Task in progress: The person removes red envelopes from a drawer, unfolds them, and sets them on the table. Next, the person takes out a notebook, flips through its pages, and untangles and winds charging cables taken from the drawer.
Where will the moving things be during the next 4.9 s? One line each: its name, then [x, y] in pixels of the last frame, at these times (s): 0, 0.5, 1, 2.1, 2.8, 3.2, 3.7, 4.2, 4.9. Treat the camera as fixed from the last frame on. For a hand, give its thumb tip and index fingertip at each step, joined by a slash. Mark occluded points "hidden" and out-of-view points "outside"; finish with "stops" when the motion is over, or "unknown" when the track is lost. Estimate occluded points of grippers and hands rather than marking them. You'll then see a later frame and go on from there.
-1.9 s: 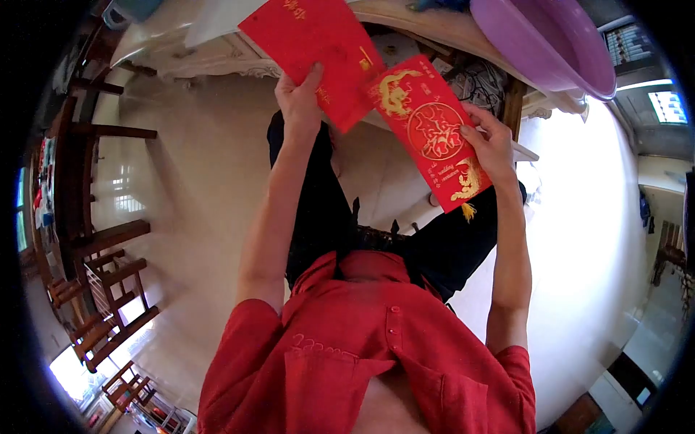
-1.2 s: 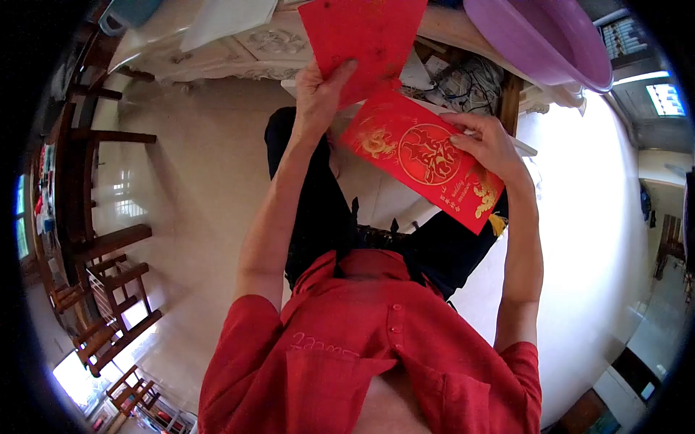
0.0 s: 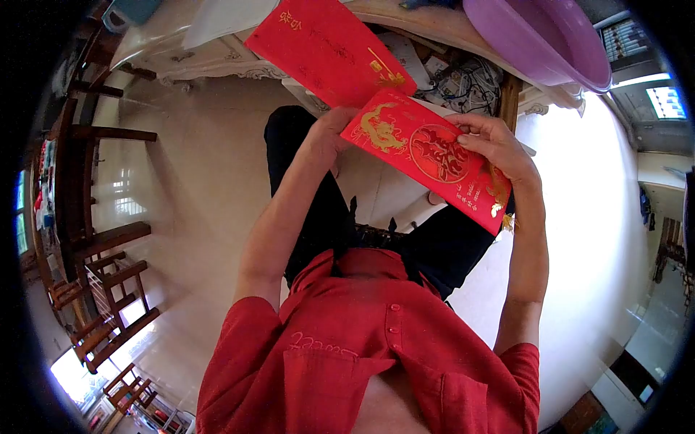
red envelope with gold lettering: [329, 52] [338, 62] [324, 70] [357, 85] [359, 89] [356, 91] [355, 86] [350, 84] [340, 90]
red and gold invitation card with tassel: [432, 156] [443, 164] [453, 181] [459, 167] [450, 173] [450, 170] [444, 161] [436, 154] [436, 155]
left hand: [365, 108]/[368, 103] [377, 108]/[375, 97] [362, 96]/[362, 85] [377, 122]/[393, 117] [380, 124]/[383, 115] [377, 131]/[386, 137] [388, 125]/[397, 132] [366, 108]/[374, 110] [405, 105]/[397, 93]
right hand: [461, 141]/[448, 124] [469, 149]/[459, 133] [476, 162]/[464, 143] [483, 149]/[476, 128] [474, 163]/[464, 138] [475, 156]/[464, 133] [466, 150]/[457, 127] [458, 145]/[450, 122] [454, 140]/[452, 119]

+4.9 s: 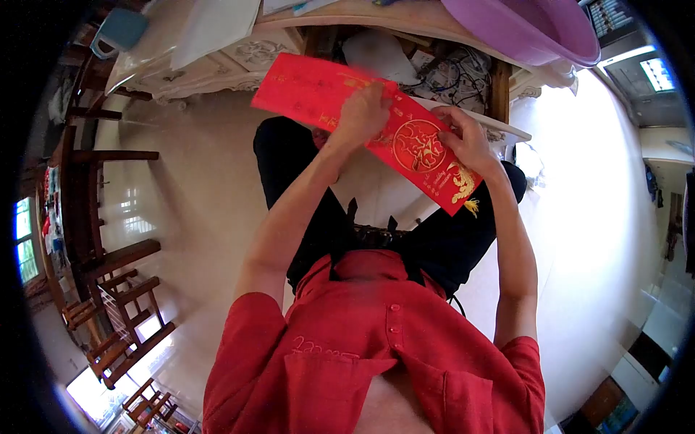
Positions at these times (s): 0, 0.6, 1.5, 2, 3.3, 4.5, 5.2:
red envelope with gold lettering: [320, 94] [310, 101] [331, 94] [334, 75] [320, 93] [329, 106] [333, 107]
red and gold invitation card with tassel: [424, 149] [429, 138] [452, 121] [450, 135] [437, 147] [454, 141] [454, 136]
left hand: [387, 101]/[378, 91] [374, 89]/[370, 74] [407, 81]/[404, 70] [376, 121]/[394, 88] [337, 161]/[393, 95] [374, 153]/[412, 98] [384, 152]/[417, 93]
right hand: [441, 132]/[436, 111] [449, 115]/[435, 96] [463, 95]/[448, 79] [465, 121]/[455, 105] [483, 142]/[476, 130] [505, 127]/[503, 122] [503, 122]/[501, 115]

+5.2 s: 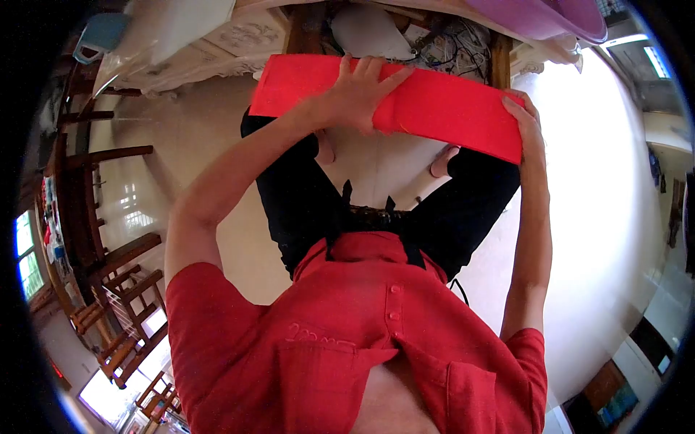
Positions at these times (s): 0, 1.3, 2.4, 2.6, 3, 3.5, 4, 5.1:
red envelope with gold lettering: [324, 86] [307, 81] [306, 74] [305, 68] [306, 70] [302, 70] [300, 71] [314, 71]
red and gold invitation card with tassel: [454, 112] [439, 108] [431, 108] [432, 106] [426, 110] [421, 110] [418, 111] [432, 114]
left hand: [380, 130]/[413, 68] [337, 128]/[388, 65] [350, 107]/[390, 65] [348, 106]/[345, 64] [352, 106]/[364, 106] [348, 112]/[360, 112] [326, 105]/[330, 105] [320, 100]/[331, 103]
right hand: [506, 98]/[503, 91] [491, 101]/[491, 96] [482, 99]/[482, 96] [482, 107]/[484, 104] [476, 112]/[478, 108] [473, 111]/[474, 109] [472, 115]/[475, 111] [486, 113]/[486, 109]

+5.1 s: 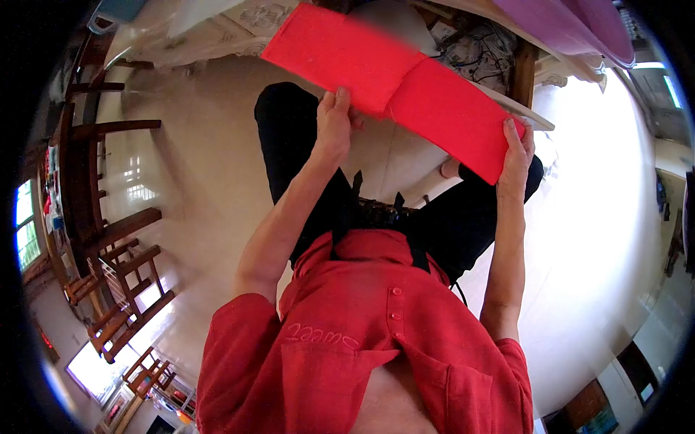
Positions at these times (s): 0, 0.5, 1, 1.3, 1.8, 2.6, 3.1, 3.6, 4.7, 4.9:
red envelope with gold lettering: [339, 56] [344, 56] [337, 68] [344, 71] [379, 77] outside outside stops
red and gold invitation card with tassel: [454, 115] [454, 114] [447, 116] [442, 126] hidden hidden hidden hidden hidden hidden
white notebook with green spine: [396, 24] [396, 24] [396, 24] [396, 24] [396, 24] [396, 24] [396, 24] [389, 23] [386, 23] [371, 23]
left hand: [341, 87]/[352, 91] [349, 89]/[361, 90] [332, 67]/[342, 61] [359, 81]/[355, 67] [413, 111]/[408, 88] [198, 6]/[199, 0] outside [346, 30]/[348, 28] [360, 20]/[362, 30] [335, 22]/[337, 21]
right hand: [509, 120]/[509, 116] [505, 116]/[505, 112] [496, 113]/[497, 111] [479, 115]/[482, 111] [461, 93]/[470, 85] [370, 45]/[368, 35] [424, 33]/[423, 30] [401, 34]/[409, 13] [416, 27]/[417, 29] [428, 38]/[427, 44]

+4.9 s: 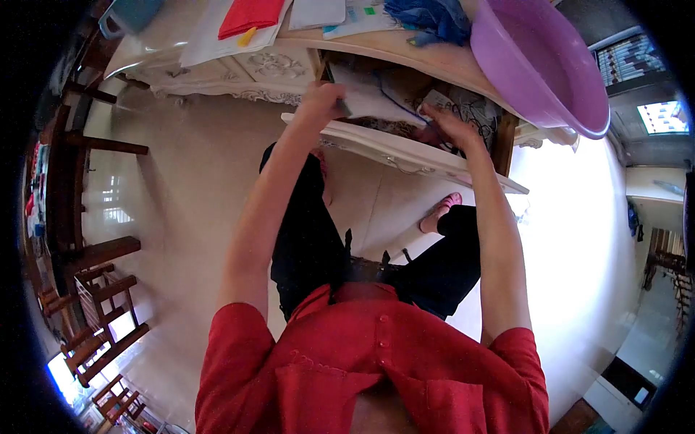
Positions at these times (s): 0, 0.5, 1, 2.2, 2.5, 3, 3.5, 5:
white notebook with green spine: [380, 98] [390, 131] [420, 160] [532, 231] [545, 246] [477, 254] [509, 243] hidden
tangled bundle of white and black charging cables: [474, 112] [474, 112] [474, 112] [474, 112] [474, 112] [474, 112] [474, 112] [448, 120]
blue cable: [395, 99] [395, 99] [395, 99] [395, 99] [395, 99] [395, 99] [395, 99] [437, 73]
left hand: [346, 91]/[347, 88] [341, 144]/[340, 113] [378, 134]/[394, 137] [517, 182]/[505, 178] [543, 216]/[542, 204] [493, 155]/[495, 152] [412, 114]/[409, 107] [400, 100]/[407, 74]
right hand: [424, 110]/[422, 115] [438, 123]/[427, 117] [458, 165]/[449, 161] [544, 252]/[527, 237] [537, 261]/[539, 256] [479, 271]/[479, 272] [541, 202]/[541, 196] [469, 105]/[453, 95]

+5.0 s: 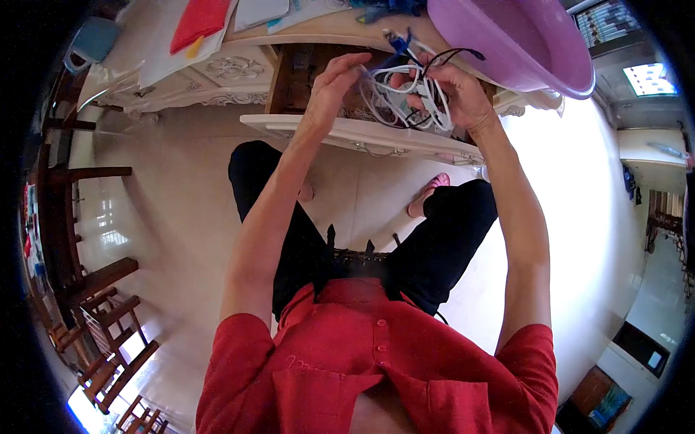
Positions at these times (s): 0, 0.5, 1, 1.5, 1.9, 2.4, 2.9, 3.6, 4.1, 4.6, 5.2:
tangled bundle of white and black charging cables: [408, 94] [400, 89] [404, 87] [378, 84] [385, 66] [351, 145] [353, 147] [371, 143] [336, 158] [338, 166] [360, 192]
blue cable: [404, 50] [355, 35] [373, 71] [352, 66] [348, 27] [331, 25] [403, 143] [442, 145] [494, 115] [576, 93] [609, 117]
left hand: [354, 82]/[358, 53] [314, 52]/[324, 60] [402, 107]/[395, 90] [329, 84]/[339, 70] [344, 59]/[340, 17] [253, 1]/[332, 6] [325, 111]/[336, 104] [334, 121]/[357, 115] [306, 130]/[320, 123] [333, 150]/[344, 142] [378, 175]/[379, 165]
right hand: [430, 75]/[411, 68] [437, 64]/[416, 67] [419, 74]/[405, 70] [423, 86]/[418, 71] outside [533, 11]/outside [455, 152]/[413, 156] [514, 183]/[497, 180] [529, 130]/[524, 121] unknown

